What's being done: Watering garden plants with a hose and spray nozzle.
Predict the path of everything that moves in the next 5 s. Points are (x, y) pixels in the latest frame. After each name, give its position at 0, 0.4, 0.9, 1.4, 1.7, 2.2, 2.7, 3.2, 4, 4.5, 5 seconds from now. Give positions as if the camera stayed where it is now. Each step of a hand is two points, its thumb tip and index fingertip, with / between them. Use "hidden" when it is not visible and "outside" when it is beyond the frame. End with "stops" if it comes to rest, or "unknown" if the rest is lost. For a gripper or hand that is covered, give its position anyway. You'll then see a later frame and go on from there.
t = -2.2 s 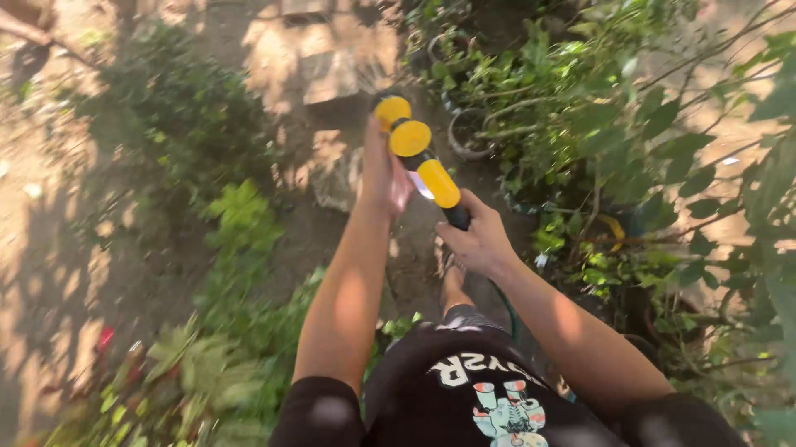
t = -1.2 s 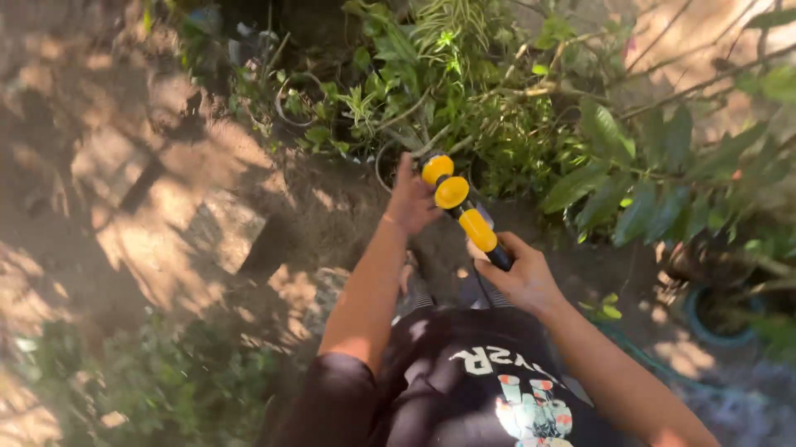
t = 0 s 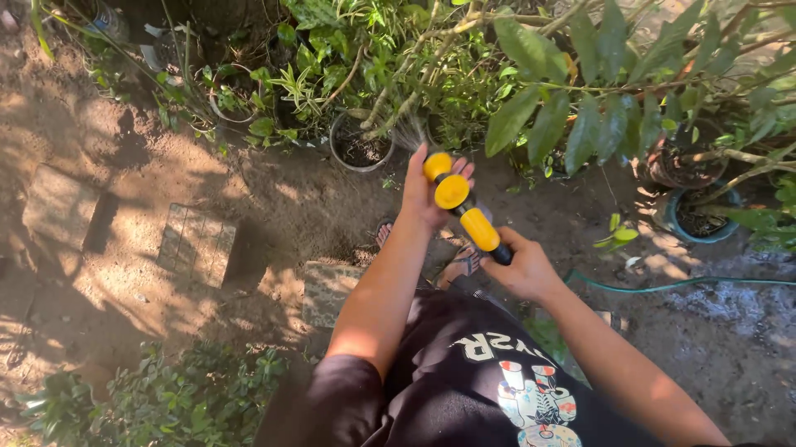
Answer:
yellow and black spray nozzle: (464, 206) (525, 190) (421, 206) (379, 185) (353, 129) (371, 98) (318, 93) (336, 135) (339, 133) (341, 134) (346, 125)
green garden hose: (647, 289) (698, 313) (674, 295) (555, 261) hidden hidden hidden (552, 196) (454, 126) (457, 129) hidden
left hand: (417, 145)/(448, 157) (478, 100)/(509, 115) (356, 120)/(393, 124) (300, 94)/(330, 104) (217, 17)/(304, 3) outside (244, 26)/(291, 30) (282, 75)/(314, 86) (282, 69)/(305, 81) (298, 69)/(317, 88) (292, 64)/(321, 72)
right hand: (483, 265)/(486, 247) (536, 261)/(542, 240) (472, 262)/(467, 224) (396, 245)/(405, 219) (389, 197)/(390, 167) (401, 168)/(410, 141) (335, 149)/(346, 131) (365, 175)/(366, 152) (378, 179)/(370, 146) (376, 171)/(363, 140) (375, 172)/(373, 140)

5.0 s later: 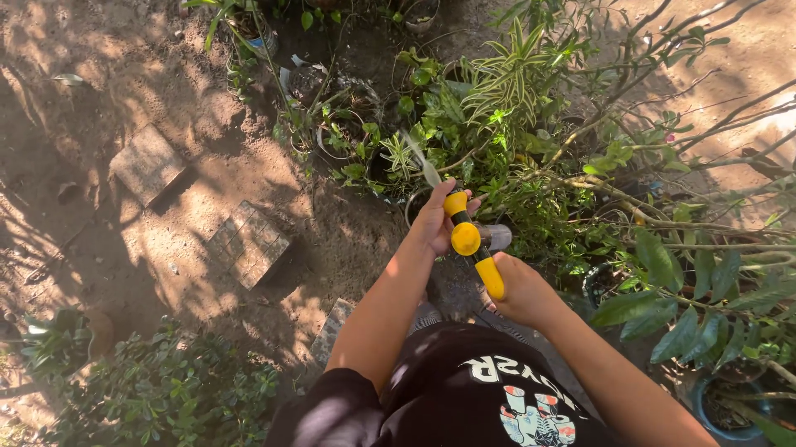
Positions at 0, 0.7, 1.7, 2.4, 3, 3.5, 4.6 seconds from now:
yellow and black spray nozzle: (473, 245) (475, 244) (492, 290) (550, 379) (600, 406) (629, 423) outside
green garden hose: hidden hidden (646, 423) outside outside outside outside
left hand: (448, 180)/(463, 189) (444, 191)/(465, 204) (438, 235)/(457, 254) (483, 325)/(491, 330) (528, 349)/(532, 355) (549, 344)/(551, 349) (712, 433)/(712, 435)
right hand: (486, 295)/(495, 270) (482, 285)/(490, 276) (513, 346)/(528, 339) (570, 439)/(583, 421) outside outside outside

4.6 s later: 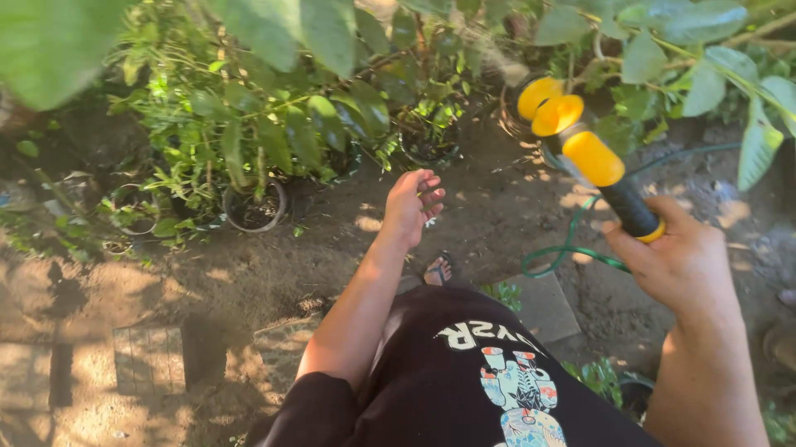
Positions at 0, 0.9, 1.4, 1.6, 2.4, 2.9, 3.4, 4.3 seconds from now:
yellow and black spray nozzle: (581, 149) (558, 172) (692, 118) (627, 142) (451, 183) (291, 132) (315, 76) (344, 179)
green garden hose: (575, 226) (612, 196) (597, 208) (598, 220) (564, 174) (446, 173) (347, 211) (441, 170)
left hand: (421, 173)/(429, 174) (441, 188)/(447, 189) (462, 134)/(470, 135) (467, 137)/(475, 138) (381, 178)/(389, 179) (248, 174)/(256, 173) (207, 97)/(220, 94) (256, 118)/(257, 91)
right hand: (613, 227)/(640, 208) (581, 246)/(602, 229) (664, 229)/(703, 199) (636, 238)/(663, 223) (479, 247)/(501, 224) (336, 215)/(358, 178) (342, 170)/(373, 145) (381, 256)/(404, 219)

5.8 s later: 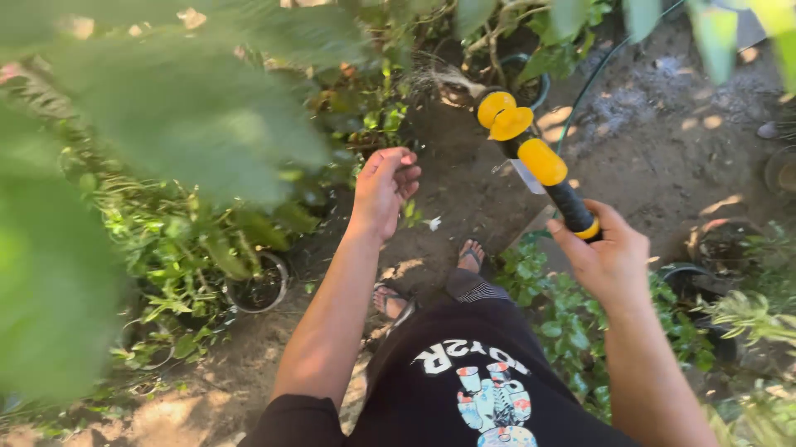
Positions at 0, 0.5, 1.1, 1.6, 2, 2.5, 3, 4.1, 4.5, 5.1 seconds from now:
yellow and black spray nozzle: (532, 151) (576, 72) (519, 46) (494, 68) (494, 111) (503, 146) (653, 139) outside outside outside
green garden hose: (582, 99) (586, 179) (552, 164) (544, 172) (550, 188) (599, 119) (693, 50) (688, 61) outside outside
left hand: (396, 153)/(402, 154) (494, 108)/(497, 110) (490, 101)/(493, 105) (469, 123)/(470, 125) (457, 158)/(461, 157) (471, 169)/(474, 173) (570, 160)/(569, 166) (685, 29)/(687, 43) outside outside
right hand: (555, 226)/(577, 206) (584, 123)/(598, 104) (537, 92)/(552, 67) (523, 109)/(532, 94) (530, 141)/(538, 122) (536, 180)/(542, 160) (632, 191)/(640, 198) (724, 81)/(725, 86) outside outside

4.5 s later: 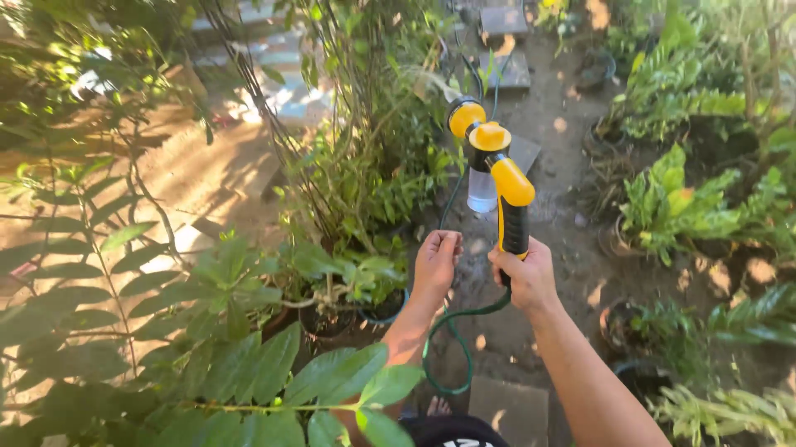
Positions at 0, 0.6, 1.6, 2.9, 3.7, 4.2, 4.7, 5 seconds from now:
yellow and black spray nozzle: (498, 171) (453, 64) outside (596, 283) (505, 326) (460, 324) (456, 316) (464, 314)
green garden hose: (445, 320) (432, 241) (416, 109) (480, 276) (473, 304) (448, 323) (443, 303) (430, 276)
left hand: (452, 235)/(459, 238) (432, 112)/(438, 113) (415, 38)/(421, 45) (584, 235)/(611, 253) (463, 350)/(460, 353) (438, 347)/(434, 347) (427, 344)/(424, 345) (413, 334)/(411, 335)
right hand: (493, 255)/(498, 257) (460, 136)/(464, 139) outside/(435, 1) (569, 331)/(581, 319) (510, 379)/(520, 349) (471, 351)/(472, 333) (466, 348)/(473, 338) (464, 341)/(466, 344)

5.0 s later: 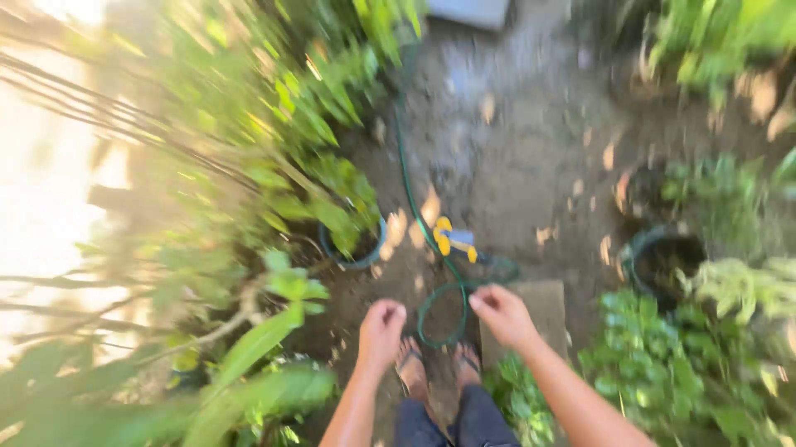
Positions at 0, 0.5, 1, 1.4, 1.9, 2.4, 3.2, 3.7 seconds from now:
left hand: (402, 311)/(400, 312) (324, 437)/(332, 439) outside outside outside outside outside outside
right hand: (474, 304)/(476, 305) (551, 337)/(546, 344) (488, 415)/(495, 427) (485, 434)/(496, 445) (491, 414)/(497, 425) (502, 439)/outside stops

